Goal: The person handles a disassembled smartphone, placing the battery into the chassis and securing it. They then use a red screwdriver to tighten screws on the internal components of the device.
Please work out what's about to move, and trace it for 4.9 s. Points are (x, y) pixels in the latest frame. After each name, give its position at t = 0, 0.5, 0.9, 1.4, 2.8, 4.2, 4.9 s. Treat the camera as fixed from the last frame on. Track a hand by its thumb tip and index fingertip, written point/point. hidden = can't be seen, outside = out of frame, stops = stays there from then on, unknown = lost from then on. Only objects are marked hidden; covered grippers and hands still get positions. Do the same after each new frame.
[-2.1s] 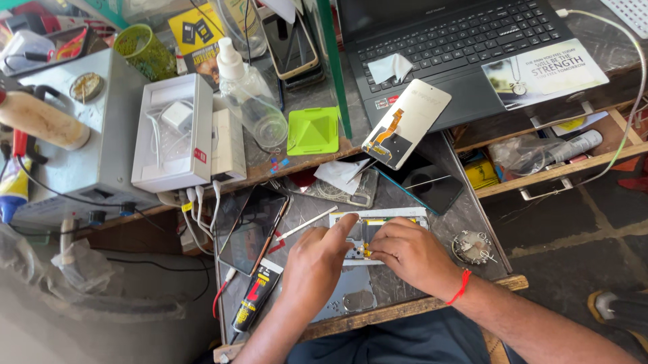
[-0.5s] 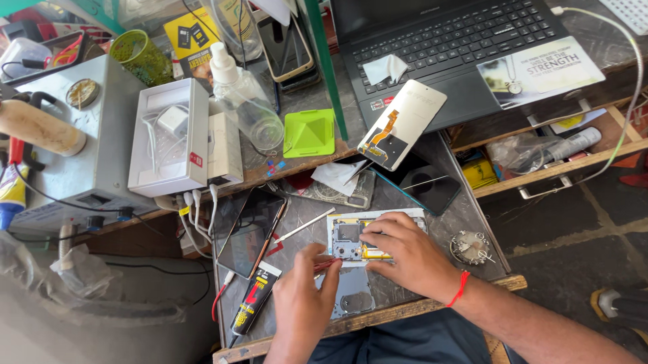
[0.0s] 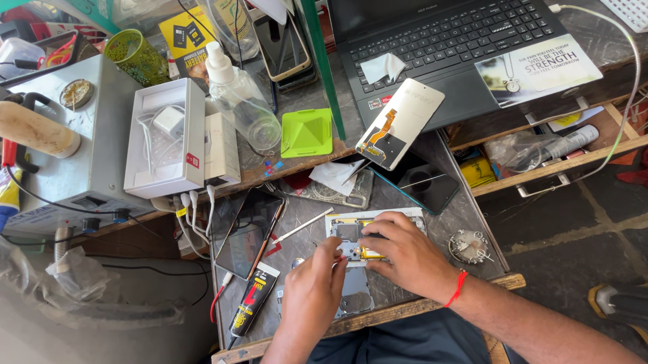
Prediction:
small red screwdriver: (336, 258) hidden hidden hidden (321, 298) (333, 302) (311, 271)
left hand: (346, 265)/(336, 240) (347, 266)/(346, 240) (347, 264)/(348, 238) (347, 267)/(350, 238) (325, 306)/(319, 281) (346, 298)/(324, 291) (321, 270)/(302, 259)
right hand: (371, 271)/(361, 244) (370, 272)/(362, 251) (370, 272)/(363, 251) (370, 272)/(364, 252) (370, 270)/(363, 249) (367, 288)/(366, 280) (366, 269)/(364, 262)

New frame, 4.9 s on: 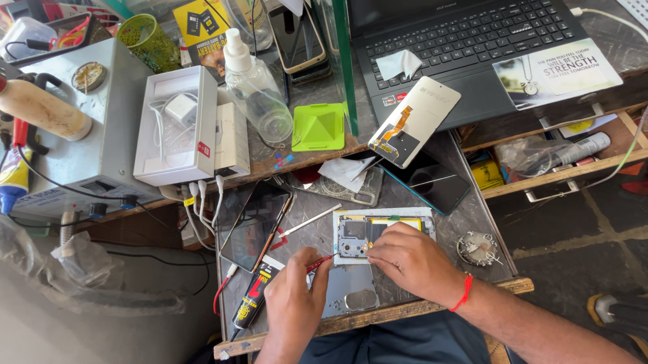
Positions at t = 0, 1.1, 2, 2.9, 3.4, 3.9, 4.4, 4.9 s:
small red screwdriver: (318, 264) hidden hidden (322, 251) (336, 258) (340, 258) (319, 228) hidden
left hand: (328, 263)/(309, 251) (336, 254)/(335, 227) (335, 258)/(345, 225) (336, 253)/(324, 224) (348, 258)/(327, 241) (354, 257)/(330, 242) (331, 226)/(316, 211) (341, 222)/(334, 192)
right hand: (373, 264)/(371, 256) (373, 262)/(371, 255) (375, 260)/(371, 255) (378, 256)/(369, 250) (382, 254)/(369, 245) (376, 255)/(369, 245) (369, 269)/(367, 237) (369, 267)/(368, 239)

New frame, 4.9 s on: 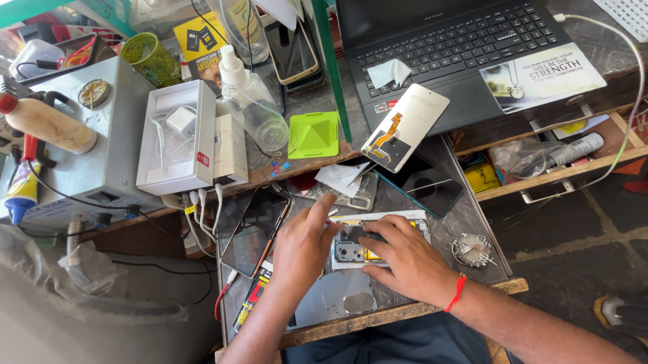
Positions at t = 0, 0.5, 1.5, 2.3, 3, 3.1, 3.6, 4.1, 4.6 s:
small red screwdriver: hidden hidden hidden hidden (301, 301) (301, 300) (316, 282) (319, 286) (327, 290)
left hand: (337, 227)/(329, 198) (330, 221)/(334, 186) (335, 221)/(341, 189) (337, 224)/(344, 189) (309, 306)/(299, 272) (307, 305)/(293, 271) (327, 284)/(302, 254) (329, 287)/(301, 263) (340, 287)/(314, 271)
right hand: (366, 271)/(364, 244) (344, 237)/(344, 232) (365, 270)/(364, 240) (367, 273)/(363, 239) (364, 272)/(362, 241) (364, 273)/(363, 243) (365, 298)/(358, 277) (366, 287)/(363, 281) (367, 278)/(362, 271)

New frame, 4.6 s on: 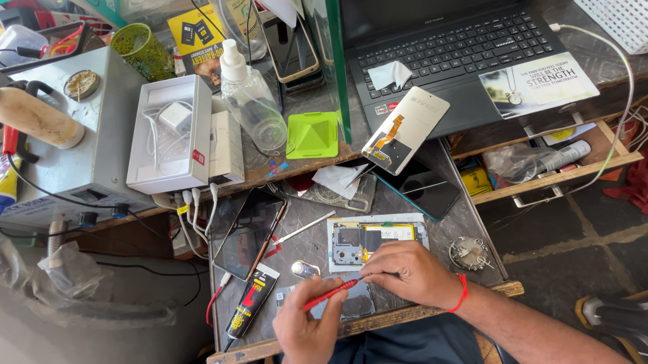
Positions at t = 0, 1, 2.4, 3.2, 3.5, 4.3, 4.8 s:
small red screwdriver: (329, 294) (321, 289) (339, 229) hidden hidden (363, 213) (350, 233)
left hand: (342, 291)/(316, 275) (335, 288)/(306, 268) (356, 223)/(341, 206) (358, 219)/(368, 196) (361, 221)/(366, 199) (363, 219)/(368, 195) (365, 224)/(374, 192)
right hand: (369, 281)/(364, 274) (369, 279)/(363, 274) (377, 268)/(369, 261) (374, 266)/(371, 260) stops

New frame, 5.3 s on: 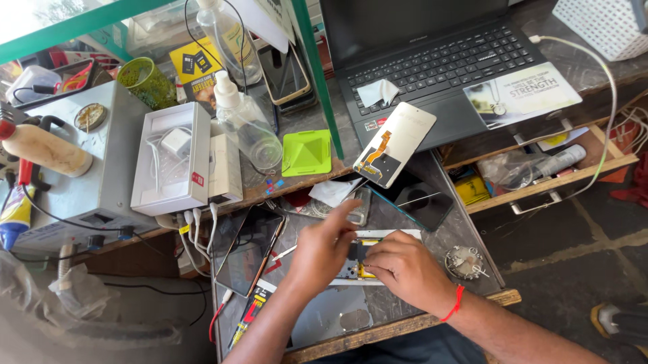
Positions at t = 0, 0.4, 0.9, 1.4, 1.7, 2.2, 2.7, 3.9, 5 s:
small red screwdriver: (331, 268) (322, 284) (322, 287) (334, 292) (341, 292) (314, 242) hidden hidden hidden
left hand: (351, 234)/(352, 201) (335, 283)/(308, 259) (336, 286)/(307, 267) (349, 288)/(323, 276) (356, 288)/(333, 280) (332, 243)/(313, 225) (337, 236)/(323, 217) (340, 234)/(348, 198) (341, 243)/(348, 205)
right hand: (369, 272)/(368, 266) (364, 276)/(367, 269) (364, 276)/(364, 267) (363, 284)/(366, 270) (363, 281)/(366, 268) (364, 292)/(360, 261) (365, 289)/(361, 265) stops

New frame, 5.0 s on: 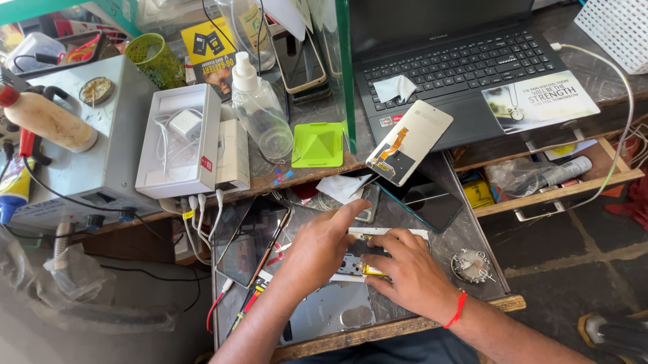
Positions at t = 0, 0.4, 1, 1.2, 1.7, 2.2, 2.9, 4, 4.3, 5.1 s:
small red screwdriver: hidden hidden (297, 314) (299, 319) (310, 305) (321, 307) (339, 317) (310, 292) (318, 288) hidden
left hand: (351, 241)/(362, 203) (349, 234)/(359, 202) (306, 318)/(297, 280) (305, 324)/(296, 288) (319, 309)/(296, 275) (330, 310)/(304, 280) (349, 314)/(332, 300) (323, 287)/(299, 273) (335, 283)/(318, 267) (341, 284)/(339, 254)
right hand: (370, 286)/(366, 263) (370, 286)/(365, 263) (369, 288)/(364, 265) (369, 287)/(365, 266) (370, 319)/(363, 292) (370, 310)/(367, 301) (370, 299)/(369, 293) (369, 290)/(372, 286) stops

